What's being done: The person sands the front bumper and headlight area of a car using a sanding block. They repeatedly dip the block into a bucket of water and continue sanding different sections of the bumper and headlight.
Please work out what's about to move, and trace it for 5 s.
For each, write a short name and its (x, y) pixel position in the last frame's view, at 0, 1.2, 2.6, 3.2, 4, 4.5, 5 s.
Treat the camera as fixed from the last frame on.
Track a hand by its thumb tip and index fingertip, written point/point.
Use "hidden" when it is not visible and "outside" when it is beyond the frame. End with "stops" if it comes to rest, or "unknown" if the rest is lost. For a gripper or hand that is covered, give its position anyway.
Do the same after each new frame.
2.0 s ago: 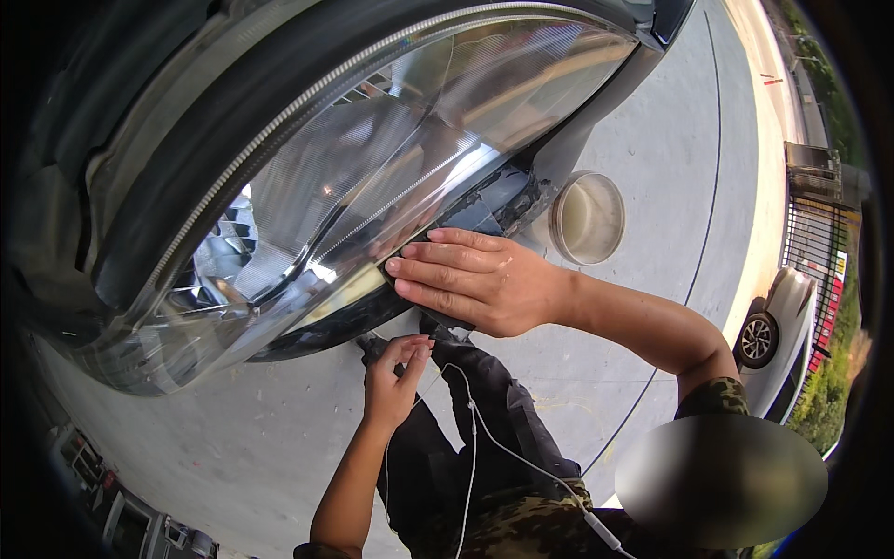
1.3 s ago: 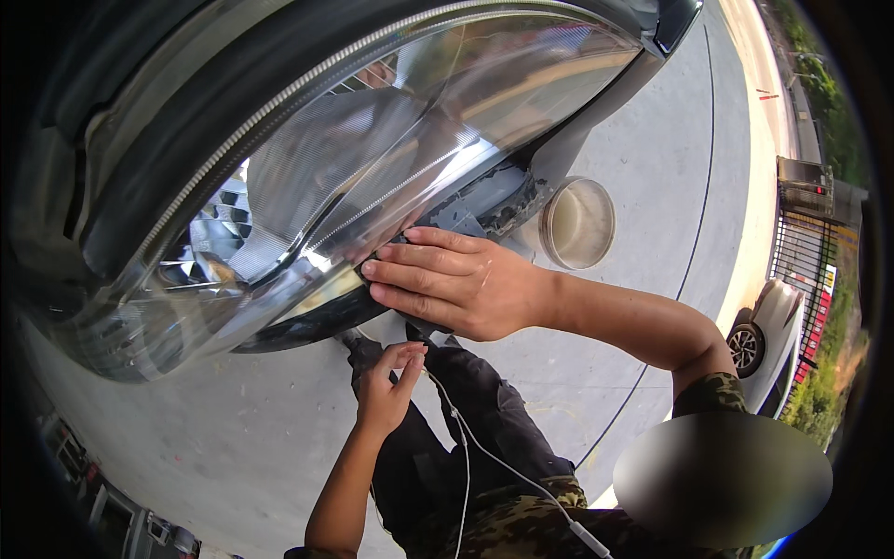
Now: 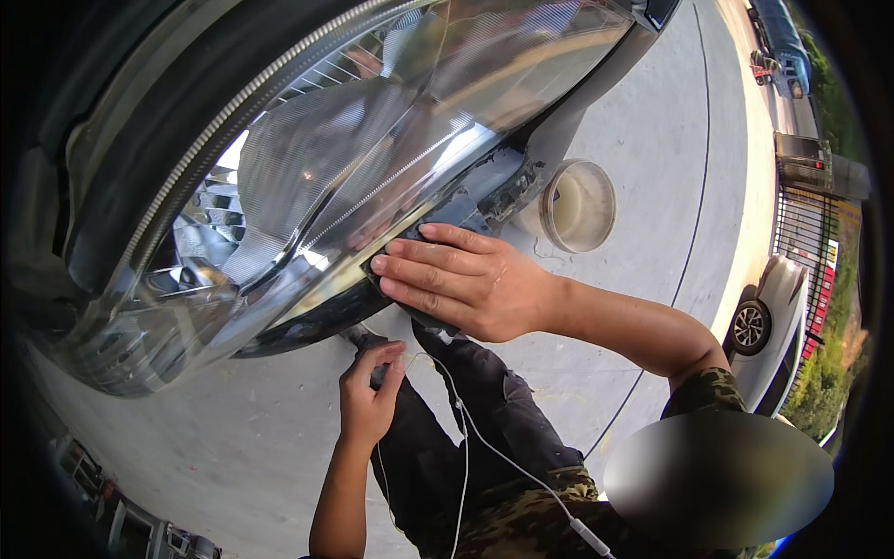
dark folded sandpaper pad: (426, 277) (455, 261) (477, 248) (490, 243) (538, 203) (529, 202) (527, 207)
left hand: (399, 360)/(397, 347) (405, 372)/(401, 356) (396, 374)/(392, 357) (395, 376)/(391, 360) (407, 338)/(428, 301) (441, 298)/(475, 265) (429, 304)/(468, 269)
right hand: (453, 298)/(402, 267) (467, 270)/(413, 246) (478, 277)/(424, 258) (480, 278)/(429, 249) (544, 225)/(512, 193) (534, 226)/(503, 196) (527, 229)/(496, 200)

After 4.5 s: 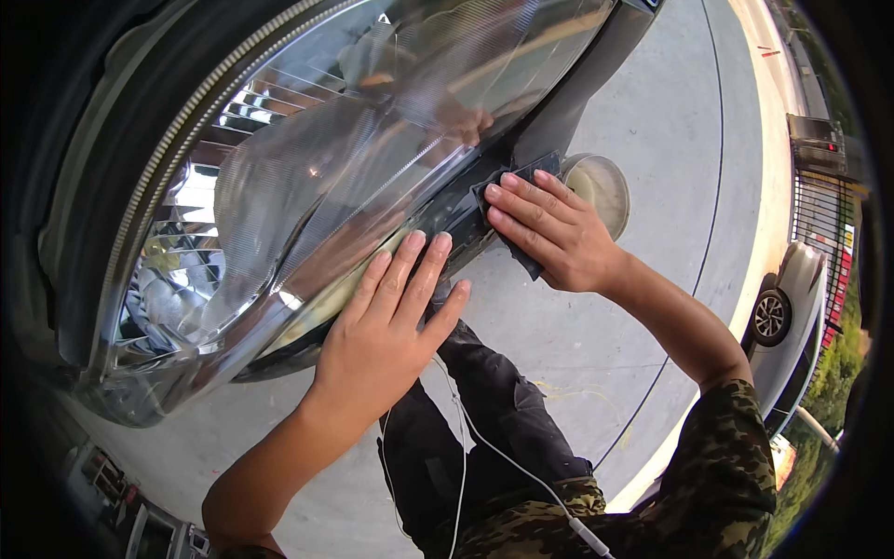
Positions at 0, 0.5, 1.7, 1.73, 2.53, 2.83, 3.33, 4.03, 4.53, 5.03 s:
dark folded sandpaper pad: (521, 212) (517, 219) (498, 226) (498, 226) (445, 274) (409, 300) (378, 322) (373, 327) (390, 306) (396, 299)
left hand: (427, 319)/(460, 285) (415, 326)/(451, 291) (416, 338)/(459, 300) (420, 336)/(460, 297) (347, 433)/(362, 415) (365, 450)/(376, 428) (358, 446)/(356, 416) (337, 446)/(333, 418) (319, 429)/(322, 418) (328, 410)/(340, 395)
right hand: (528, 237)/(491, 208) (520, 242)/(482, 214) (498, 252)/(455, 229) (500, 251)/(457, 229) (442, 302)/(382, 275) (413, 330)/(351, 290) (389, 363)/(328, 327) (389, 362)/(334, 330) (400, 345)/(341, 323) (411, 337)/(355, 316)

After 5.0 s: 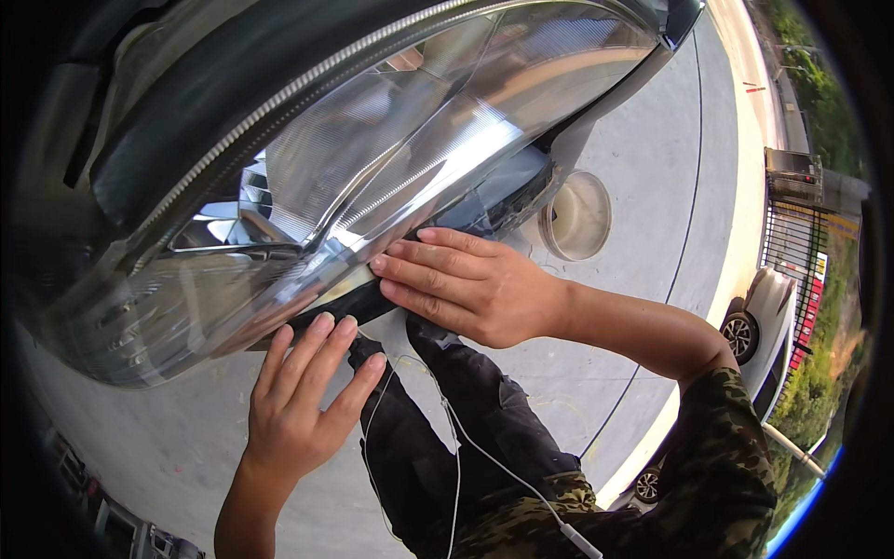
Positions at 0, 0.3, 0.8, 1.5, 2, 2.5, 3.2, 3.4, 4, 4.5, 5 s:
dark folded sandpaper pad: (437, 268) (456, 259) (417, 282) (538, 194) (476, 242) (469, 248) (464, 259) (493, 246) (465, 254) (520, 220) (474, 251)
left hand: (357, 382)/(378, 362) (345, 381)/(364, 358) (353, 380)/(375, 354) (450, 301)/(497, 267) (375, 351)/(411, 325) (361, 365)/(392, 339) (340, 381)/(364, 350) (342, 385)/(365, 351) (376, 369)/(411, 329) (403, 369)/(440, 321) (409, 359)/(445, 309)
right hand: (447, 307)/(398, 282) (446, 312)/(390, 275) (435, 331)/(379, 303) (541, 225)/(502, 195) (482, 276)/(439, 241) (477, 282)/(430, 248) (465, 296)/(424, 272) (481, 276)/(445, 248) (481, 282)/(446, 255) (501, 266)/(470, 226) (481, 287)/(442, 255)

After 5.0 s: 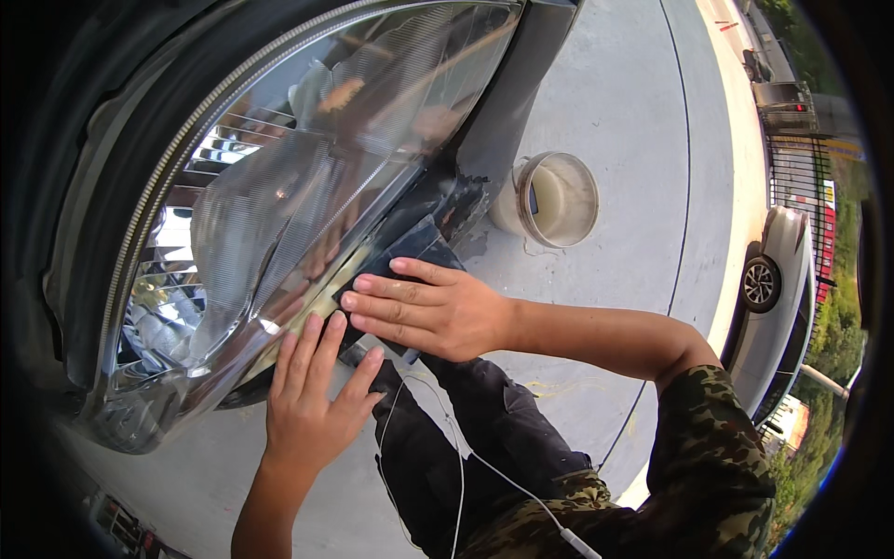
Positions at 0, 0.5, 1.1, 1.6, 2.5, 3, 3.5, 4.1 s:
dark folded sandpaper pad: (404, 286) (507, 268) (526, 280) (527, 285) (528, 299) (525, 298) (522, 215) (458, 224)
left hand: (369, 396)/(380, 353) (427, 339)/(465, 285) (362, 376)/(399, 343) (422, 305)/(473, 261) (359, 364)/(403, 335) (418, 302)/(470, 263) (469, 341)/(498, 306) (376, 425)/(375, 396)
right hand: (420, 321)/(369, 298) (527, 284)/(512, 241) (538, 300)/(527, 265) (537, 300)/(528, 271) (534, 309)/(526, 284) (530, 308)/(522, 287) (523, 250)/(519, 204) (443, 270)/(412, 215)

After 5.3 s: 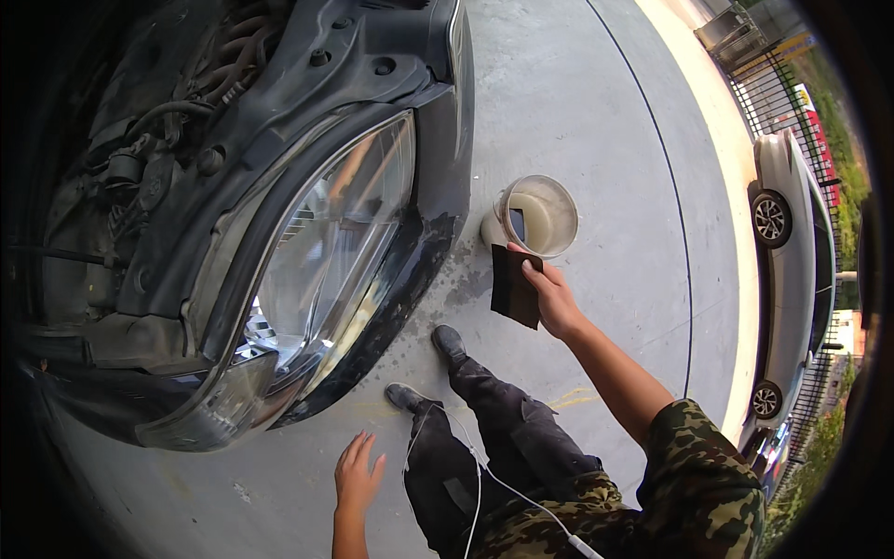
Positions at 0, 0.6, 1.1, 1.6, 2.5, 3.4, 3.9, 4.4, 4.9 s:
dark folded sandpaper pad: (515, 285) (551, 238) (514, 237) (556, 215) (424, 179) (425, 137) (427, 146) (442, 147) (425, 146)
left hand: (385, 457)/(372, 436) (360, 453)/(348, 438) (389, 484)/(382, 482) (391, 467)/(378, 460) (348, 482)/(340, 473) (335, 472)/(328, 463) stops
right hand: (520, 265)/(506, 244) (557, 225)/(544, 219) (515, 224)/(511, 219) (555, 212)/(549, 208) (405, 202)/(425, 142) (398, 175)/(438, 111) (403, 177)/(437, 118) (413, 176)/(449, 113) (404, 182)/(440, 115)

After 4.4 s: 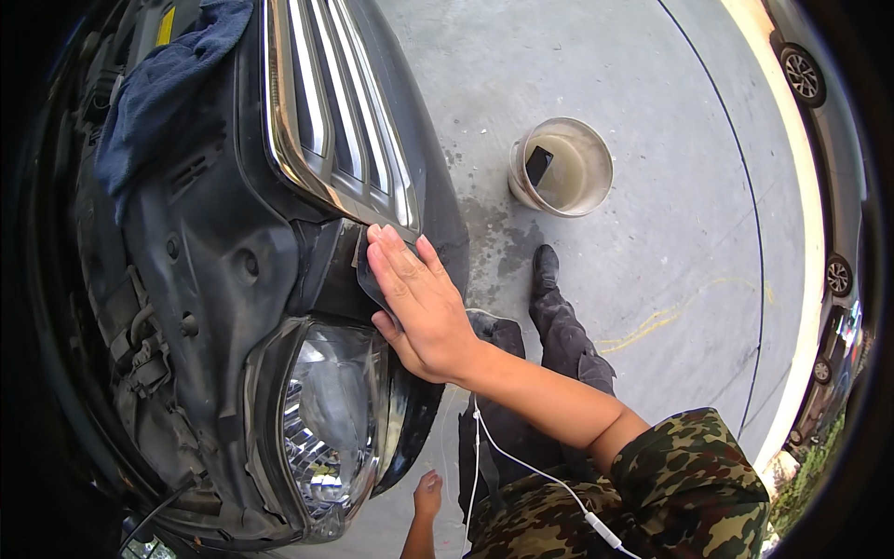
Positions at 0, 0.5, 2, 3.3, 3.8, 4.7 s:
dark folded sandpaper pad: (383, 273) (363, 279) (366, 304) (360, 283) stops
right hand: (370, 312)/(363, 235) (364, 321)/(355, 242) (353, 339)/(344, 259) (347, 328)/(345, 246) (341, 340)/(339, 254) (341, 331)/(344, 244)

